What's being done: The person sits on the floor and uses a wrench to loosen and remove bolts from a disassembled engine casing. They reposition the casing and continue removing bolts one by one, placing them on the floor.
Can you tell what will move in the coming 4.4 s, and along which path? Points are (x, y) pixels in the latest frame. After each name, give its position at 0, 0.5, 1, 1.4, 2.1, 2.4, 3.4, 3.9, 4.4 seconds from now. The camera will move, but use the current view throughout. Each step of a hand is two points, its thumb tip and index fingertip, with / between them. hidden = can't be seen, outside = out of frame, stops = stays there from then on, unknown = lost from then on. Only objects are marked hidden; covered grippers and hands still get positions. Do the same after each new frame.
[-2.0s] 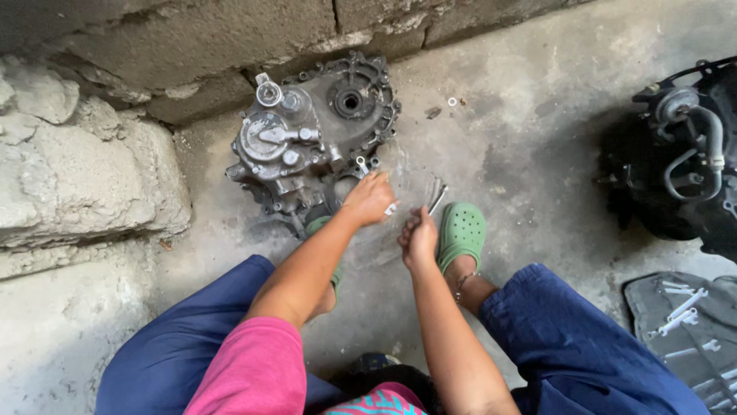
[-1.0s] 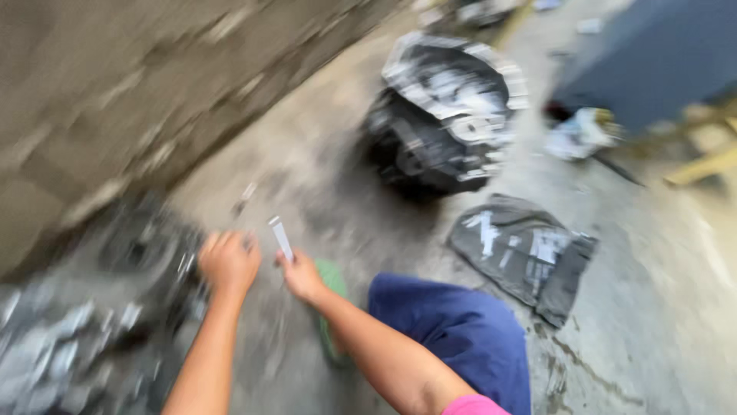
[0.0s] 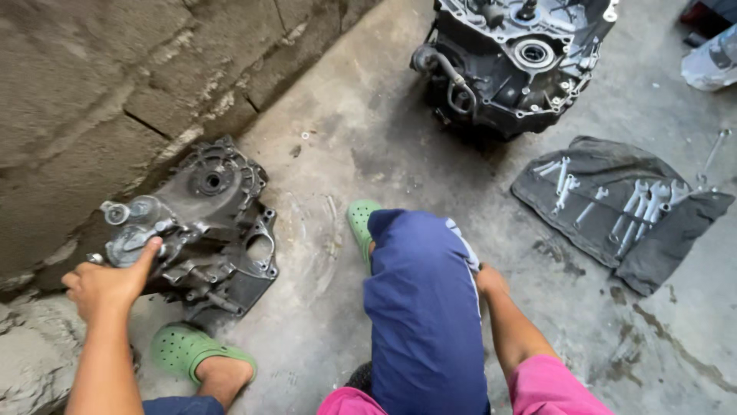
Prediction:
grey metal engine casing: (193, 228) (197, 228) (197, 224) (194, 225) (193, 228) (196, 228) (208, 243) stops
silver combination wrench: (97, 259) (104, 291) (101, 292) (100, 284) (105, 290) (102, 289) (283, 284) (266, 293) (253, 292)
silver combination wrench: (442, 193) (455, 219) (408, 198) (384, 193) (377, 197) stops
left hand: (158, 244)/(88, 274) (185, 225)/(107, 238) (182, 230)/(111, 245) (183, 226)/(116, 237) (184, 230)/(125, 238) (188, 237)/(127, 237) (309, 314)/(295, 282) (191, 278)/(186, 269) (158, 241)/(129, 235)
right hand: (474, 273)/(479, 268) (458, 238)/(465, 224) (414, 211)/(416, 195) (371, 184)/(369, 170) (199, 162)/(210, 143) (219, 171)/(224, 146) (277, 271)/(270, 273) (260, 288)/(253, 286) (246, 284)/(245, 284)

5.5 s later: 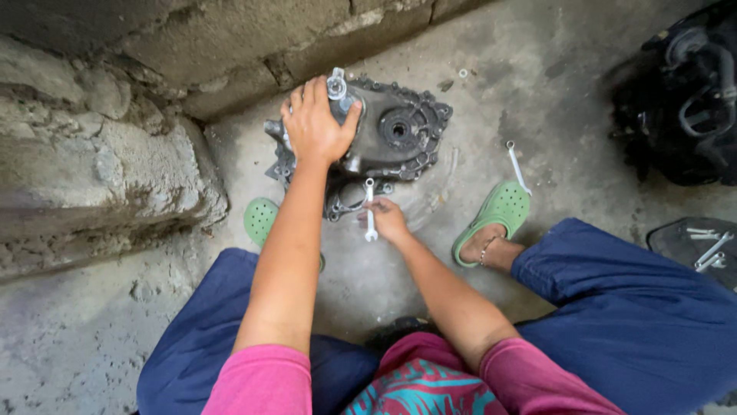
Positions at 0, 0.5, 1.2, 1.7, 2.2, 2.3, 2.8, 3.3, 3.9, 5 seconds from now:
silver combination wrench: (370, 210) (355, 196) (385, 181) (360, 207) (354, 196) (370, 202) (391, 179) (360, 203) (349, 186) (392, 166)
right hand: (364, 197)/(360, 196) (354, 183)/(347, 186) (389, 184)/(399, 175) (359, 199)/(356, 198) (353, 188)/(345, 190) (362, 191)/(359, 195) (392, 183)/(400, 178) (357, 197)/(354, 199) (344, 175)/(332, 175) (394, 171)/(400, 167)

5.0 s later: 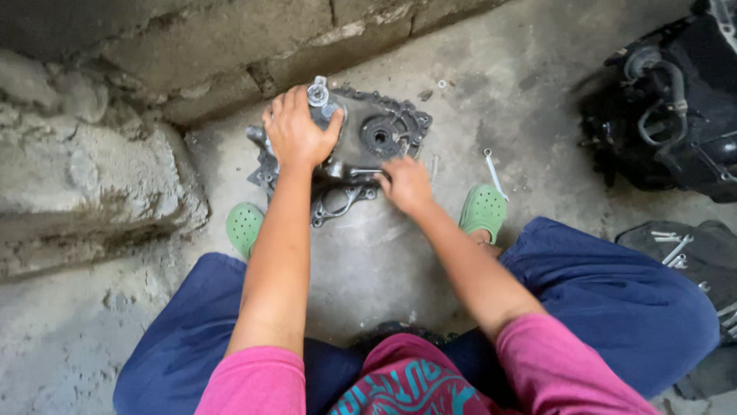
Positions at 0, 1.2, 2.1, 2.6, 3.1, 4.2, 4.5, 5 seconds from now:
silver combination wrench: (374, 172) (371, 203) (339, 210) (332, 190) (333, 189) (379, 175) (362, 212) (349, 215)
left hand: (339, 113)/(304, 88) (342, 115)/(309, 92) (342, 113)/(309, 90) (341, 115)/(307, 90) (343, 116)/(308, 90) (343, 114)/(307, 90) (327, 102)/(288, 97) (319, 99)/(291, 98)
right hand: (376, 177)/(382, 173) (362, 193)/(364, 203) (336, 204)/(335, 211) (322, 180)/(315, 187) (328, 181)/(317, 183) (383, 182)/(392, 178) (360, 211)/(356, 215) (347, 211)/(343, 216)

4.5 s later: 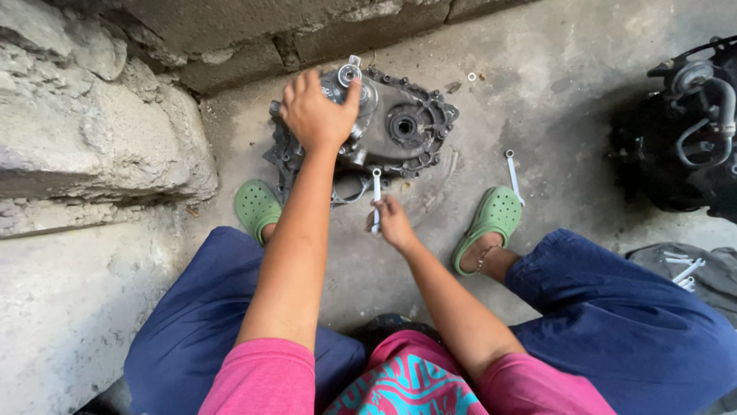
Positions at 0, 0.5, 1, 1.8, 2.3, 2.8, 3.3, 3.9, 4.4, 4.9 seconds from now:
silver combination wrench: (377, 199) (363, 201) (355, 190) (387, 182) (355, 199) (348, 175) (398, 172) (372, 197) (352, 177) (390, 185)
left hand: (356, 81)/(316, 71) (349, 77)/(319, 72) (352, 78)/(320, 71) (352, 94)/(331, 70) stops
right hand: (375, 198)/(370, 201) (361, 196)/(356, 201) (353, 182)/(350, 184) (389, 189)/(386, 190) (354, 191)/(347, 193) (347, 163)/(336, 161) (395, 178)/(405, 177) (369, 195)/(364, 196) (346, 168)/(339, 170) (387, 189)/(389, 194)

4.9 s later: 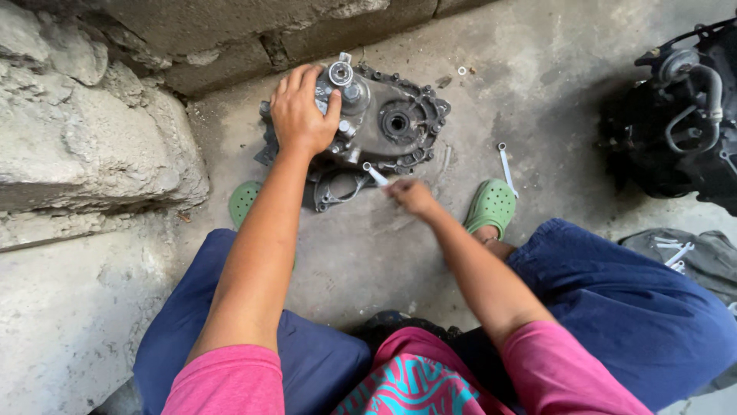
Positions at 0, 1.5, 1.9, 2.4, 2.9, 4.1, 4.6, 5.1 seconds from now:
silver combination wrench: (382, 182) (348, 183) (341, 177) (385, 183) (403, 170) (382, 184) (372, 182) (379, 187)
right hand: (379, 186)/(381, 191) (341, 183)/(333, 183) (334, 171)/(313, 172) (385, 192)/(389, 195) (412, 180)/(414, 183) (374, 179)/(371, 179) (365, 173)/(363, 172) (368, 182)/(363, 182)

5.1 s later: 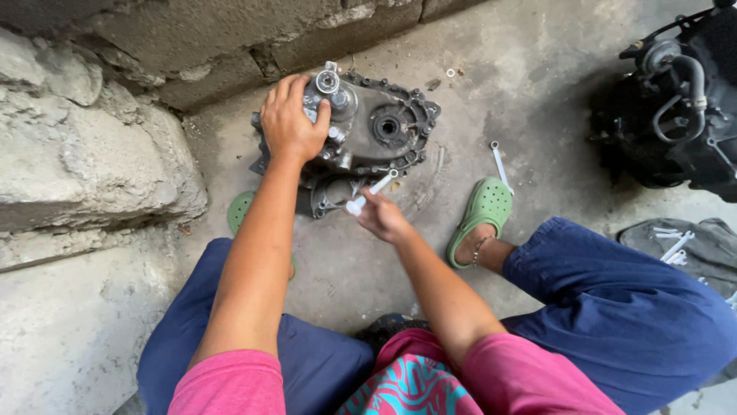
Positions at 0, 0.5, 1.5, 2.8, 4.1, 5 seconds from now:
silver combination wrench: (373, 191) (404, 156) (378, 194) (409, 155) (409, 156) (374, 194)
right hand: (363, 187)/(357, 187) (410, 142)/(408, 133) (375, 191)/(368, 190) (418, 157)/(413, 146) (418, 151)/(413, 141) (369, 189)/(368, 195)

